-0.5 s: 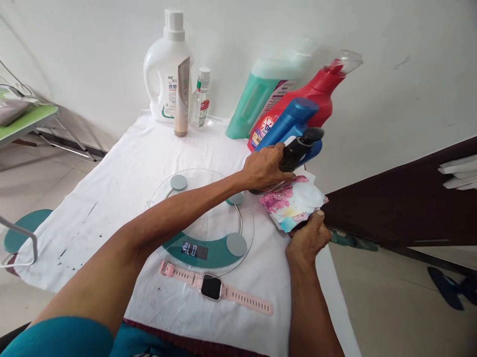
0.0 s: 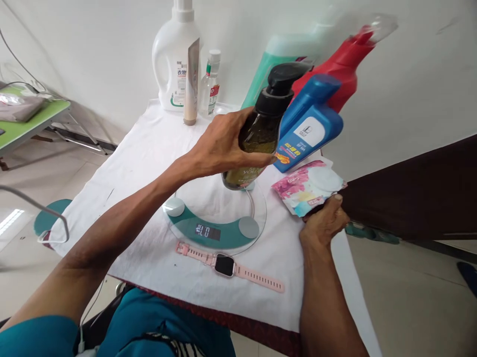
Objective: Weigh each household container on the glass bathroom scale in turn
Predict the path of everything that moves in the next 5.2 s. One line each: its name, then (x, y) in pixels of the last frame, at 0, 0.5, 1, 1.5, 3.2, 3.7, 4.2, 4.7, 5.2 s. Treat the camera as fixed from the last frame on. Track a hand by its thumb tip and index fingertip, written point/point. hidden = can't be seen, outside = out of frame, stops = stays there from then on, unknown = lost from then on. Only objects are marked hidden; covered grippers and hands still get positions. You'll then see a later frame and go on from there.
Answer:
dark olive pump bottle: (257, 134) (237, 161) (238, 168) (238, 168) (235, 171) (170, 93) stops
colorful wet wipes pack: (308, 187) (308, 187) (308, 187) (308, 187) (308, 187) (308, 187) (308, 187) (308, 187) (320, 181)
left hand: (267, 157)/(254, 140) (235, 189)/(231, 171) (160, 133)/(167, 154) (167, 143)/(167, 160) (230, 203)/(221, 171) (181, 117)/(164, 106) (181, 109)/(169, 99) (271, 117)/(247, 85) (318, 212)/(306, 168)

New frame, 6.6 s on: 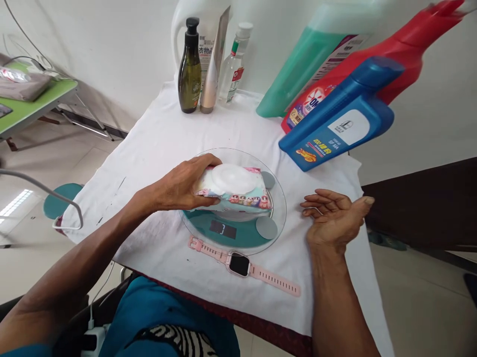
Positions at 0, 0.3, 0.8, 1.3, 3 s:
colorful wet wipes pack: (233, 189) (227, 191) (227, 191) (227, 191) (202, 123)
left hand: (219, 204)/(222, 173) (210, 141)/(208, 145) (181, 128)/(183, 148) (180, 128)/(183, 149) (197, 131)/(173, 126)
right hand: (386, 196)/(317, 194) (362, 195)/(315, 193) (278, 232)/(288, 243) (239, 275)/(249, 260) unknown

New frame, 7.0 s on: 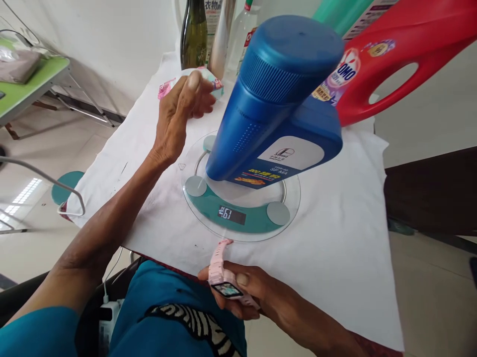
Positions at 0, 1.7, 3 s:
pink smartwatch: (227, 289) (254, 251) (228, 257)
blue plastic bottle: (272, 114) (281, 114) (264, 124)
left hand: (197, 76)/(222, 82) (220, 132)/(216, 128) (264, 158)/(247, 126)
right hand: (225, 263)/(197, 284) (248, 251)/(258, 251) (339, 203)/(318, 212)

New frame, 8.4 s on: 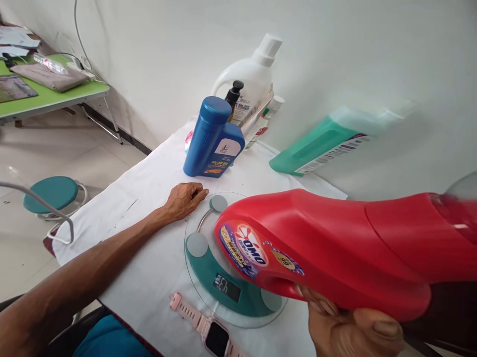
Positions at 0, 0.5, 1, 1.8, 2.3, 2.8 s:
red OMO detergent bottle: (328, 253) (359, 156) (279, 144) (280, 139) stops
right hand: (354, 290)/(341, 307) (412, 156)/(360, 199) (306, 135)/(288, 166) (378, 148)/(371, 160) (388, 131)/(353, 133) unknown

